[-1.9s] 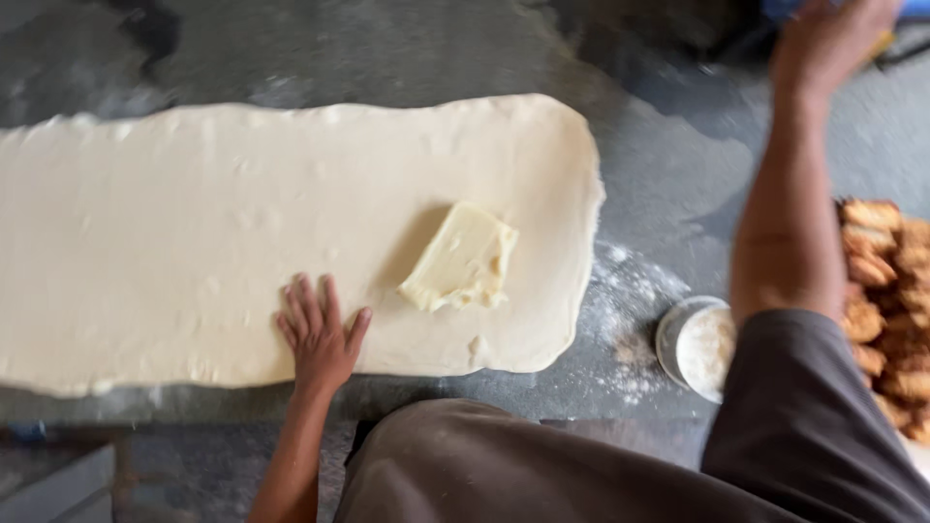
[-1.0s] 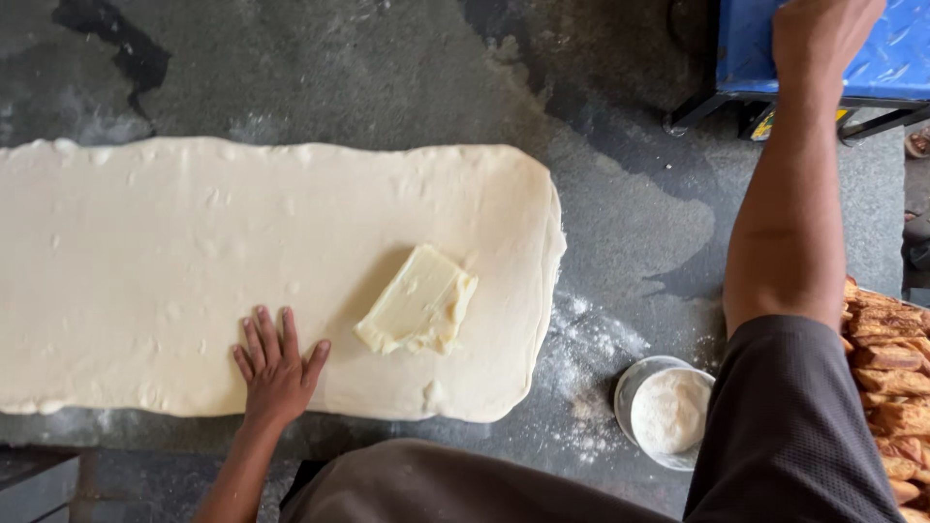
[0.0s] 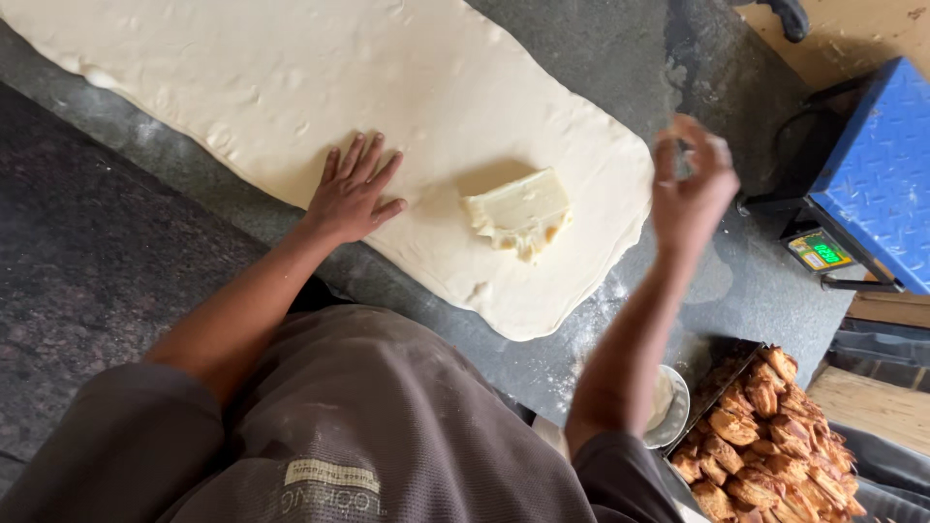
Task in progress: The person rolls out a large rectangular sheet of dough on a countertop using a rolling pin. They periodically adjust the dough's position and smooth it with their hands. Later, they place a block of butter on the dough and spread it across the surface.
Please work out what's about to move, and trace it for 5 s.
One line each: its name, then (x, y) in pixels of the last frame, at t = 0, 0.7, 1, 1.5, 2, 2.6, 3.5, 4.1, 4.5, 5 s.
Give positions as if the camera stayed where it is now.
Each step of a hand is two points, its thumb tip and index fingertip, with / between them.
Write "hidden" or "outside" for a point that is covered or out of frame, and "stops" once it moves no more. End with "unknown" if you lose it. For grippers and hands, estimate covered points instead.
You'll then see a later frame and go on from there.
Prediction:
left hand: (402, 203)/(394, 152) (201, 8)/outside (210, 14)/outside (208, 26)/outside outside outside outside outside outside outside
right hand: (672, 142)/(676, 129) (518, 170)/(514, 177) (510, 173)/(516, 180) (496, 161)/(491, 166) (427, 147)/(439, 149) outside outside (255, 18)/(306, 18) (267, 33)/(311, 44) (263, 28)/(311, 37)

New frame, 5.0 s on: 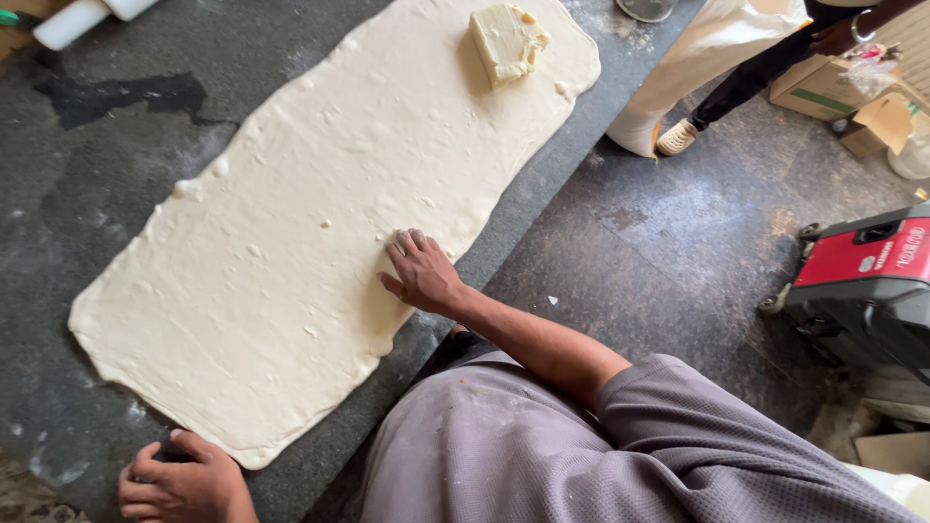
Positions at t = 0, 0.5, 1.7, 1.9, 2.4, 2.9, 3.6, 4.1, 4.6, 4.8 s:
left hand: (177, 453)/(165, 466) (177, 450)/(162, 463) (173, 440)/(157, 450) (170, 441)/(155, 451) (173, 422)/(156, 439) (153, 422)/(132, 436) (158, 426)/(139, 439) stops
right hand: (379, 278)/(389, 243) (379, 278)/(387, 242) (378, 271)/(385, 238) (387, 247)/(385, 237) (391, 215)/(390, 204) (367, 256)/(358, 248) (383, 267)/(366, 247) (377, 277)/(355, 259) stops

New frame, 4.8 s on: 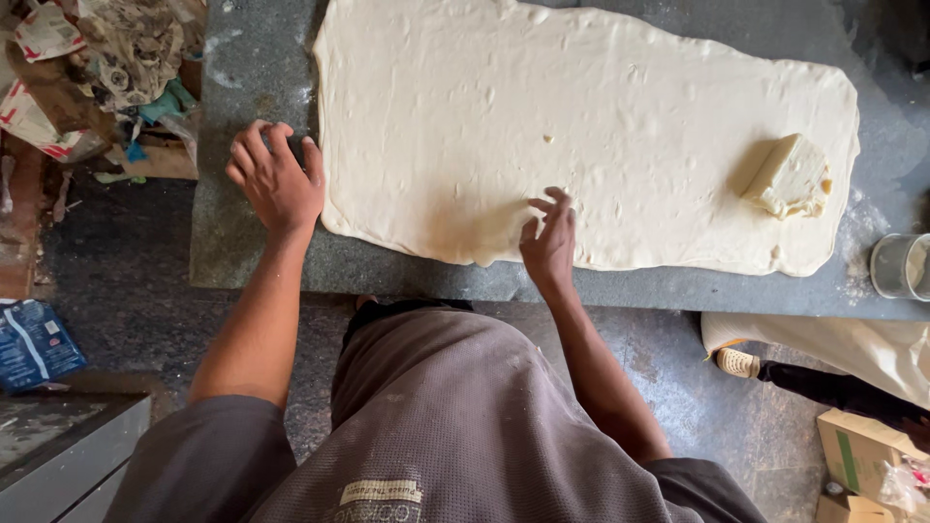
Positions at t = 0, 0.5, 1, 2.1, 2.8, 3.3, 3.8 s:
left hand: (302, 137)/(284, 129) (302, 138)/(284, 129) (304, 133)/(284, 124) (311, 126)/(290, 119) (327, 130)/(309, 132) (328, 128)/(313, 128) (333, 114)/(314, 108)
right hand: (539, 215)/(548, 187) (545, 213)/(563, 184) (543, 213)/(562, 185) (583, 206)/(606, 184) (667, 215)/(687, 180) outside unknown

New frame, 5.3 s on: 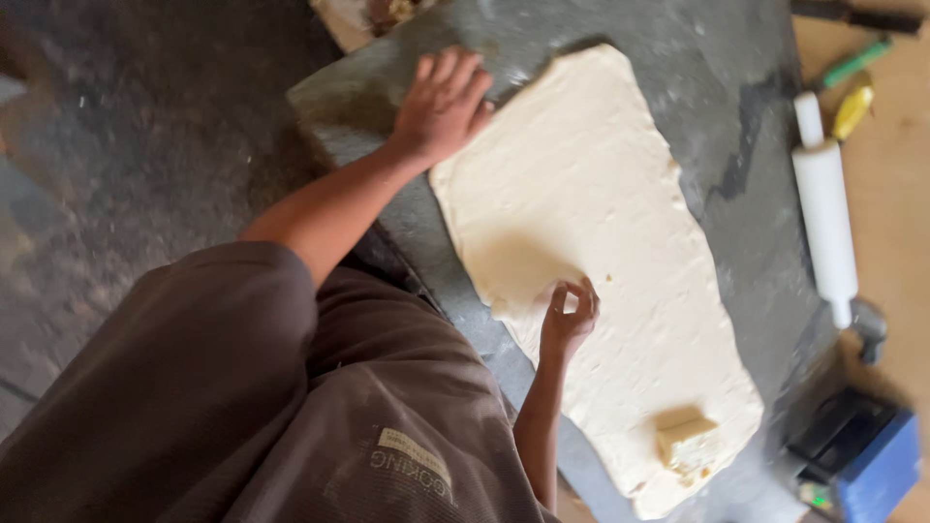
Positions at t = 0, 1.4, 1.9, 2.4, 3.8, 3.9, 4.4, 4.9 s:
left hand: (488, 98)/(478, 75) (469, 170)/(467, 132) (462, 181)/(461, 143) (500, 162)/(498, 124) (507, 163)/(505, 125) (505, 164)/(502, 124) (515, 163)/(509, 121) (518, 160)/(515, 118)
right hand: (562, 284)/(566, 285) (613, 277)/(623, 264) (594, 267)/(603, 253) (626, 246)/(634, 236) (608, 268)/(622, 259) (632, 286)/(646, 279) (643, 315)/(674, 310) (641, 312)/(672, 305)

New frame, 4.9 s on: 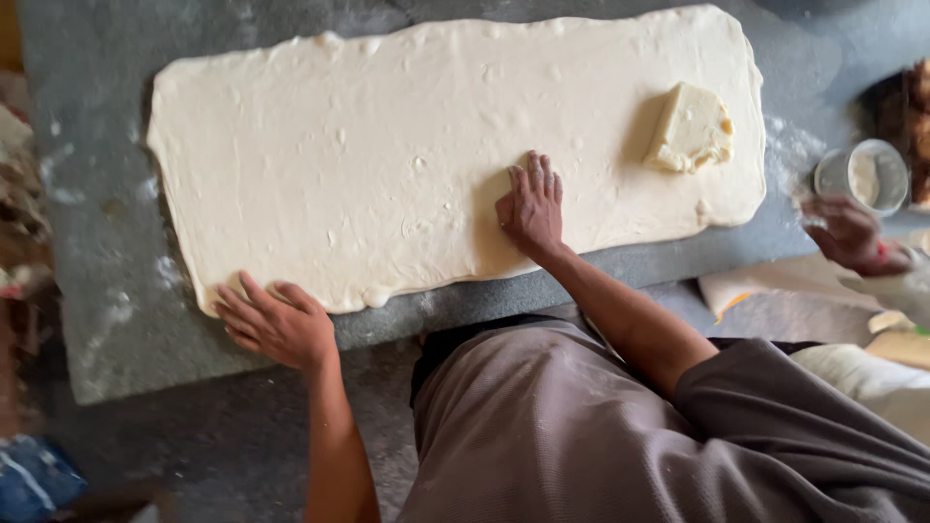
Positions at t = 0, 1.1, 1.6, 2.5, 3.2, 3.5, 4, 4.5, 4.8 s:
large butter block: (690, 129) (690, 129) (690, 129) (643, 143) (643, 198) (629, 200) (583, 138) stops
small butter piece: hidden hidden hidden hidden hidden hidden (597, 166) (653, 186) (717, 163)
left hand: (275, 286)/(235, 274) (345, 353)/(304, 351) (350, 350)/(306, 363) (357, 300)/(311, 312) (345, 342)/(298, 356) (352, 352)/(308, 360) (338, 322)/(293, 332) (334, 313)/(286, 326) (341, 312)/(298, 324)
right hand: (506, 200)/(515, 166) (472, 249)/(476, 225) (555, 186)/(554, 166) (638, 191)/(680, 133) (658, 221)/(669, 215) (641, 219)/(647, 206) (594, 168)/(603, 163) (650, 183)/(657, 190) (714, 154)/(714, 161)

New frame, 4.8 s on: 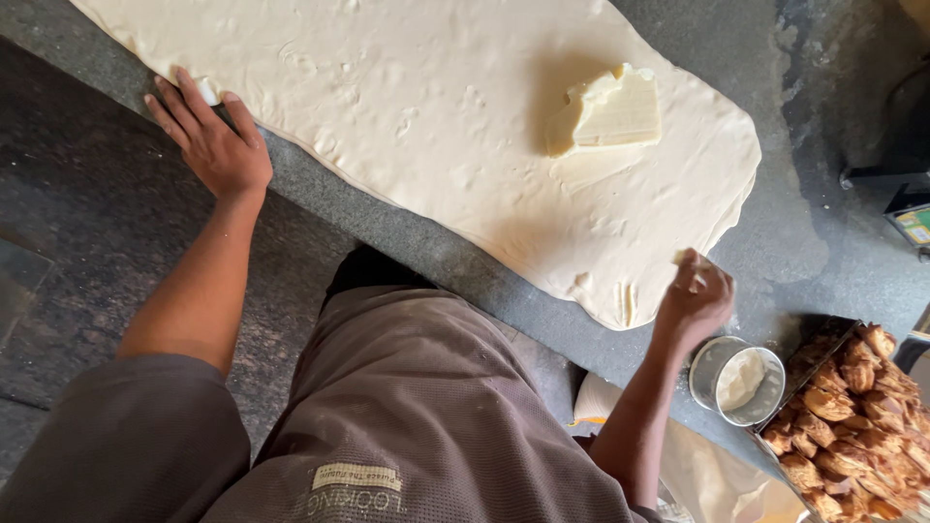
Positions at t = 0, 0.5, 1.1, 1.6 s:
small butter piece: (682, 259) (562, 253) (544, 255) (517, 281)
left hand: (230, 96)/(180, 71) (236, 130)/(186, 101) (260, 130)/(213, 106) (339, 181)/(314, 156)
right hand: (689, 251)/(684, 260) (478, 260)/(506, 247) (542, 239)/(544, 239) (513, 281)/(513, 279)

